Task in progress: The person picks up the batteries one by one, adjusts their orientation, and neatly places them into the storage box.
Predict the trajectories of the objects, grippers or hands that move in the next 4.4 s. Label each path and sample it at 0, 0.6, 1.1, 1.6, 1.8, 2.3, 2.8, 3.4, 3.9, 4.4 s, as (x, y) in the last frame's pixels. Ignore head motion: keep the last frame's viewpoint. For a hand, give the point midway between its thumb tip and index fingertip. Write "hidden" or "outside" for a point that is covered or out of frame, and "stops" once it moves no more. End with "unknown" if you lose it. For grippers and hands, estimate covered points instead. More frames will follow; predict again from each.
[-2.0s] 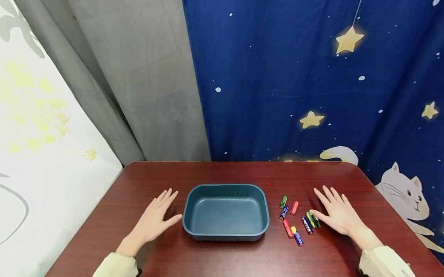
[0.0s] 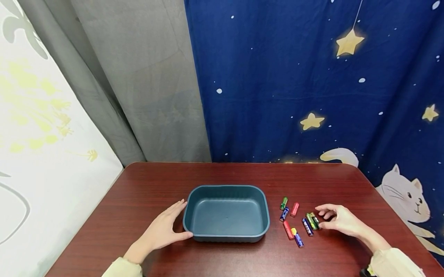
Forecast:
black battery: (316, 221) (316, 221) (317, 220) (318, 215) (314, 210) (297, 200) (277, 196) (250, 197) (234, 201) (218, 206)
right hand: (314, 218) (312, 222) (312, 223) (313, 217) (309, 213) (293, 203) (272, 198) (244, 199) (228, 202) (212, 209)

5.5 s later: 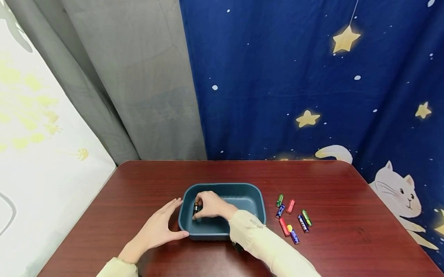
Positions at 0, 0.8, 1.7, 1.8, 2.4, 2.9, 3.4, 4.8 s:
right hand: (190, 213) (185, 217) (194, 211) (196, 212) (219, 208) (252, 203) (287, 203) (303, 220)

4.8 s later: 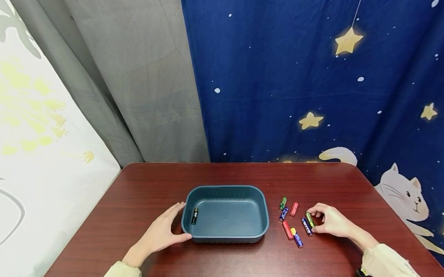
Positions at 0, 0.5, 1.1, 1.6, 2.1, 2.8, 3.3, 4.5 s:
lime green battery: (310, 221) (309, 216) (296, 206) (274, 200) (246, 199) (220, 204) (210, 209) (198, 215)
right hand: (306, 223) (306, 219) (291, 209) (269, 203) (240, 201) (214, 207) (205, 212) (194, 220)

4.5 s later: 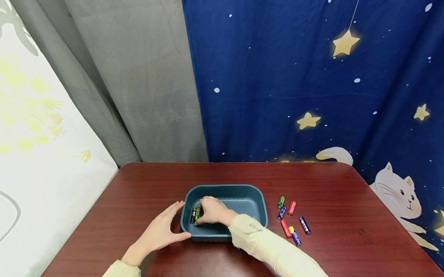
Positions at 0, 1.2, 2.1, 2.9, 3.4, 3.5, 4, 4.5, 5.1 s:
navy battery with white lettering: (305, 225) (305, 225) (305, 225) (304, 224) (304, 224) (302, 220) (271, 200) (234, 195) (212, 201)
right hand: (193, 219) (215, 205) (295, 215) (300, 227) (299, 226) (298, 223) (267, 203) (229, 197) (206, 204)

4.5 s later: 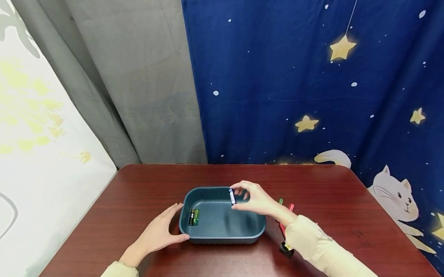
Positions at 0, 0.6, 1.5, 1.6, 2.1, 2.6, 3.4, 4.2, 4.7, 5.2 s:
navy battery with white lettering: (232, 197) (210, 203) (201, 214) stops
right hand: (227, 199) (204, 206) (195, 220) (194, 220) (196, 213) (217, 205) (281, 218) (289, 240) (291, 241) (288, 233)

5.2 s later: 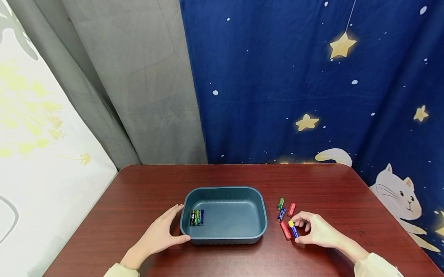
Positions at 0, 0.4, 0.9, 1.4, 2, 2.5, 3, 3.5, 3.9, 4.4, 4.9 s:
blue battery with yellow end: (293, 230) (288, 218) (271, 207) (245, 197) (226, 202) (215, 206) (209, 211) (206, 217) stops
right hand: (289, 233) (283, 221) (266, 210) (240, 200) (221, 205) (210, 209) (205, 214) (202, 220) (201, 219) (200, 218) (203, 214)

